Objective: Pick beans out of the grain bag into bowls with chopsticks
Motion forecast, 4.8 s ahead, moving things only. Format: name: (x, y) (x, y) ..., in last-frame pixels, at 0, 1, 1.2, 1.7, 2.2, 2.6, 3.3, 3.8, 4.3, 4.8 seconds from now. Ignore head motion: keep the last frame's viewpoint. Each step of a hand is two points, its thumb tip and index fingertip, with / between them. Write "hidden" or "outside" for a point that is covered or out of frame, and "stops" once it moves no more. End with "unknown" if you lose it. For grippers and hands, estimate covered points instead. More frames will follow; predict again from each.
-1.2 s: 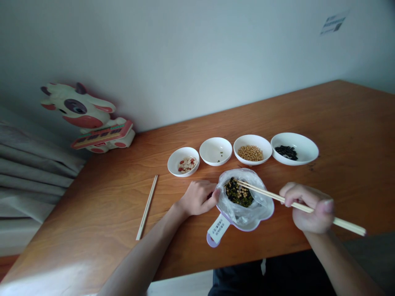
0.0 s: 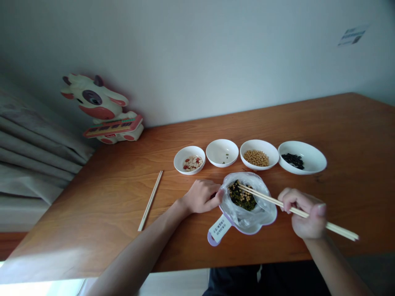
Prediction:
pair of light wooden chopsticks: (296, 210) (297, 212) (299, 213) (296, 211) (298, 212) (301, 215) (309, 219) (303, 209) (300, 211) (300, 212)
right hand: (324, 207)/(289, 214) (323, 205)/(289, 215) (328, 209)/(290, 216) (322, 205)/(287, 213) (327, 207)/(290, 215) (329, 209)/(291, 216) (345, 222)/(296, 219) (333, 200)/(295, 211) (336, 206)/(291, 213) (323, 202)/(291, 213)

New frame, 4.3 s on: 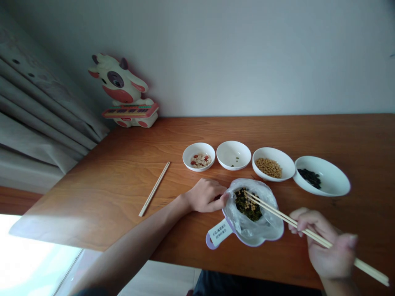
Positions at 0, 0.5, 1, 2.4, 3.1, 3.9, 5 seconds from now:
pair of light wooden chopsticks: (312, 234) (312, 236) (312, 234) (310, 226) (300, 230) stops
right hand: (360, 240)/(300, 234) (343, 231)/(300, 234) (341, 227)/(301, 233) (339, 214)/(305, 227) (312, 220)/(292, 232) (311, 218)/(293, 231) (317, 217)/(294, 229)

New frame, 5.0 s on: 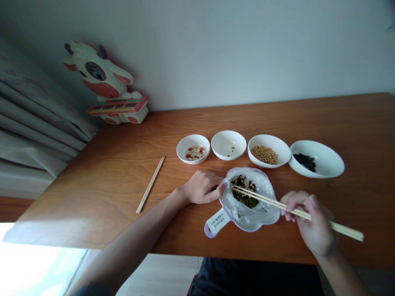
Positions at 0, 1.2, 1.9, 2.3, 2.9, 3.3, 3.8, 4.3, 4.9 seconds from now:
pair of light wooden chopsticks: (296, 211) (302, 212) (301, 212) (305, 217) (300, 214) (306, 216) (300, 217) (299, 216) (304, 217)
right hand: (312, 199)/(290, 212) (328, 199)/(298, 215) (346, 204)/(295, 215) (348, 210)/(298, 220) (335, 206)/(292, 217) (342, 207)/(299, 219) (346, 211)/(292, 219) (340, 210)/(292, 219) (332, 205)/(295, 218)

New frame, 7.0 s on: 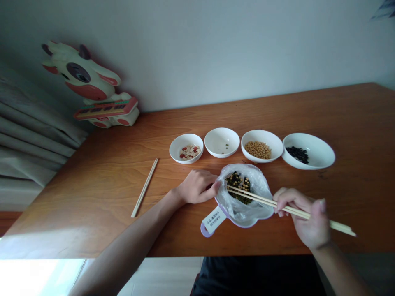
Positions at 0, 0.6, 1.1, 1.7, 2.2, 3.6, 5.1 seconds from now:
pair of light wooden chopsticks: (290, 210) (289, 210) (291, 208) (286, 209) (294, 208) (290, 208) (300, 213)
right hand: (322, 200)/(280, 213) (311, 200)/(281, 213) (299, 196)/(283, 212) (287, 201)/(279, 212) (297, 199)/(285, 210) (321, 207)/(282, 211) (333, 206)/(293, 215)

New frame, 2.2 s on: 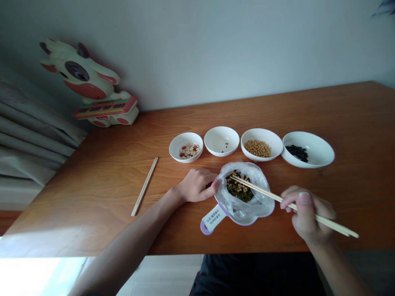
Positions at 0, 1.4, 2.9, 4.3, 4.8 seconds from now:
pair of light wooden chopsticks: (293, 206) (289, 206) (299, 210) (284, 199) (285, 198)
right hand: (297, 197)/(284, 208) (320, 204)/(281, 209) (331, 204)/(292, 213) (291, 188)/(281, 203) (312, 185)/(283, 201)

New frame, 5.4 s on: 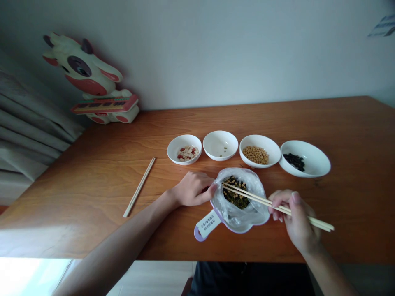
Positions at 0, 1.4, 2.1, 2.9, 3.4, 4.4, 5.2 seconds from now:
pair of light wooden chopsticks: (276, 206) (281, 210) (283, 212) (277, 209) (275, 211) (281, 212) (286, 216)
right hand: (294, 197)/(275, 210) (318, 202)/(279, 215) (319, 203)/(281, 216) (302, 200)/(274, 212) (294, 201)/(272, 214) (301, 205)/(279, 216) (313, 208)/(281, 220)

